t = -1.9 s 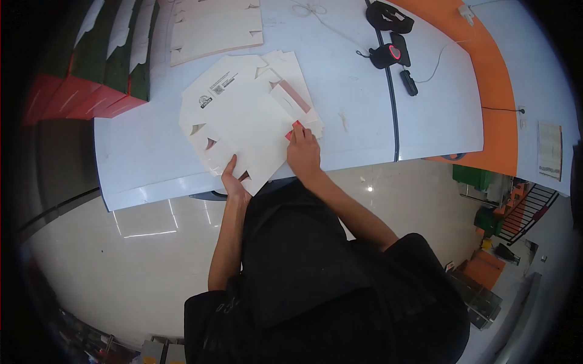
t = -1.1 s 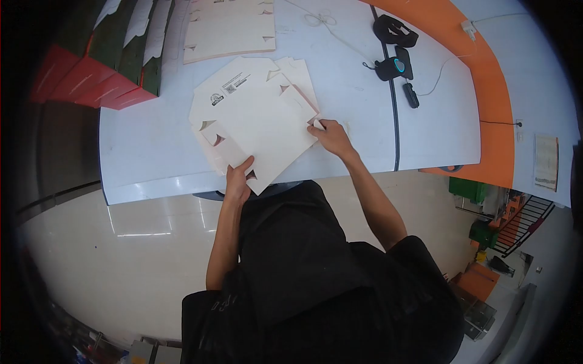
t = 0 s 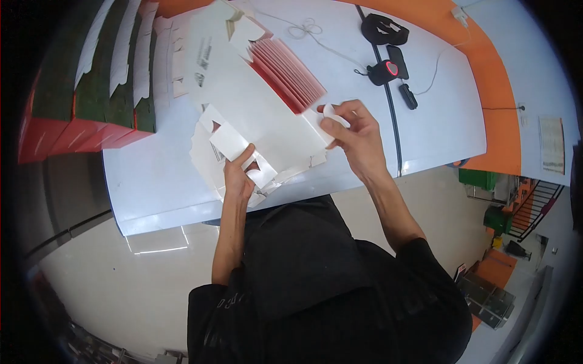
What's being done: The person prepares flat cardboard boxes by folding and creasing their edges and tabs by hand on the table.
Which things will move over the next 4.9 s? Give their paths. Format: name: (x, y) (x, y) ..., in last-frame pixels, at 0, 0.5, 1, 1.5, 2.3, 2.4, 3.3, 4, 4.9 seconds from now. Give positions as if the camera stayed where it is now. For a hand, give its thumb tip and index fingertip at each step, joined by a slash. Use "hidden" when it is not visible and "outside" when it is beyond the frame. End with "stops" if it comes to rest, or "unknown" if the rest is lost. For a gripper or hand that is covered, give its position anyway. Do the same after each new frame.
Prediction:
stack of flat cardboard box blanks: (260, 107) (258, 109) (246, 117) (249, 108) (252, 143) (251, 144) (260, 126) (245, 64) (210, 45)
stack of flat cardboard box blanks: (211, 164) (211, 164) (211, 164) (211, 164) (211, 164) (211, 164) (211, 164) (211, 164) (258, 138)
left hand: (253, 145)/(246, 137) (262, 147)/(256, 139) (258, 150)/(251, 140) (242, 159)/(232, 151) (243, 182)/(236, 173) (240, 187)/(233, 177) (269, 167)/(270, 161) (215, 163)/(220, 149) (210, 154)/(197, 152)
right hand: (324, 123)/(327, 105) (303, 135)/(320, 102) (291, 146)/(293, 126) (319, 125)/(313, 117) (309, 134)/(306, 137) (309, 135)/(299, 139) (323, 125)/(345, 106) (264, 82)/(269, 66) (306, 134)/(320, 126)

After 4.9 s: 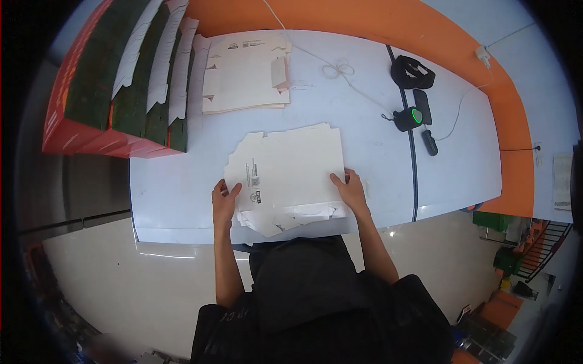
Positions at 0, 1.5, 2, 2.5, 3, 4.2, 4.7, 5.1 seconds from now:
stack of flat cardboard box blanks: (287, 177) (300, 174) (292, 179) (294, 184) (293, 181) (282, 179) (290, 190) (284, 190)
left hand: (239, 184)/(226, 179) (290, 231)/(280, 225) (256, 154)/(246, 140) (258, 161)/(262, 145) (248, 186)/(264, 162) (262, 208)/(237, 183) (259, 175)/(247, 157) (267, 153)/(267, 142)
right hand: (331, 177)/(345, 170) (332, 148)/(340, 135) (309, 142)/(307, 128) (307, 160)/(299, 143) (322, 170)/(307, 149) (319, 203)/(318, 186) (320, 166)/(311, 152) (308, 152)/(304, 142)

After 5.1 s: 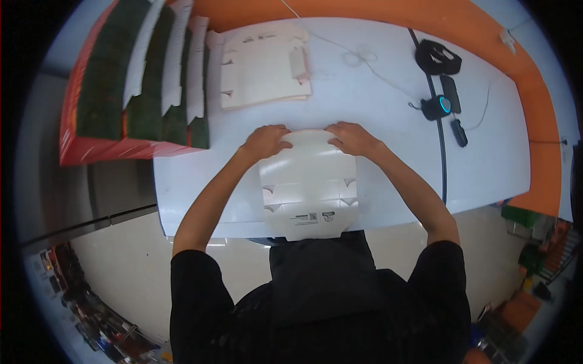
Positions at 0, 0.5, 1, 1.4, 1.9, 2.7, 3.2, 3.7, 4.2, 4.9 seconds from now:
stack of flat cardboard box blanks: (310, 182) (308, 184) (311, 189) (308, 187) (309, 188) (312, 190) (316, 178) (330, 149) (320, 153) (321, 151)
left hand: (290, 146)/(289, 134) (295, 168)/(301, 144) (314, 131)/(313, 113) (306, 130)/(300, 115) (310, 124)/(311, 116) (286, 156)/(285, 140) (287, 148)/(277, 134) (287, 181)/(297, 168) (306, 205)/(299, 193) (319, 202)/(310, 183)
right hand: (331, 143)/(328, 133) (325, 161)/(320, 142) (327, 155)/(323, 140) (315, 122)/(315, 109) (313, 121)/(315, 116) (321, 150)/(337, 138) (342, 153)/(360, 135) (344, 193)/(355, 166) (330, 202)/(341, 193) (328, 201)/(338, 189)

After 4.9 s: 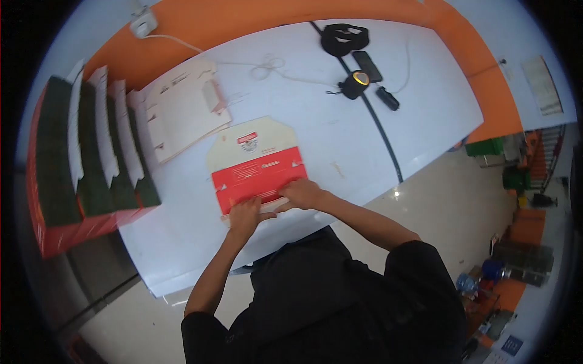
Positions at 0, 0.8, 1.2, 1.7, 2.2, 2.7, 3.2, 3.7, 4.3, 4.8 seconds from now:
stack of flat cardboard box blanks: (257, 171) (256, 222) (259, 219) (265, 223) (256, 226) (204, 187) (237, 177) (243, 186) (256, 197) (238, 187)
left hand: (273, 218)/(259, 204) (217, 249)/(221, 232) (215, 236)/(216, 226) (224, 245)/(216, 231) (251, 238)/(235, 221) (158, 227)/(151, 220) (208, 204)/(197, 199) (216, 207)/(214, 206) (230, 216)/(226, 216) (250, 203)/(251, 205)
right hand: (280, 214)/(287, 199) (304, 211)/(301, 202) (304, 202)/(303, 197) (312, 208)/(310, 202) (283, 227)/(262, 207) (307, 150)/(290, 137) (286, 158)/(289, 141) (295, 171)/(296, 153) (297, 177)/(295, 170) (265, 208)/(261, 192)

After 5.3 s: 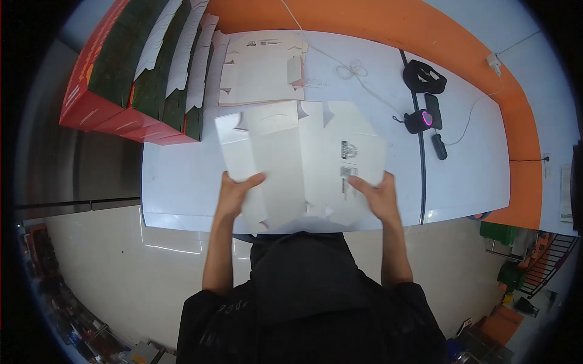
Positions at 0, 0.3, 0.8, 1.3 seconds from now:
stack of flat cardboard box blanks: (302, 167) (316, 167) (320, 167) (269, 252)
left hand: (262, 176)/(256, 163) (235, 183)/(253, 150) (263, 186)/(264, 160) (211, 234)/(217, 205)
right hand: (352, 181)/(353, 170) (379, 193)/(372, 157) (389, 191)/(393, 169) (394, 306)/(366, 267)

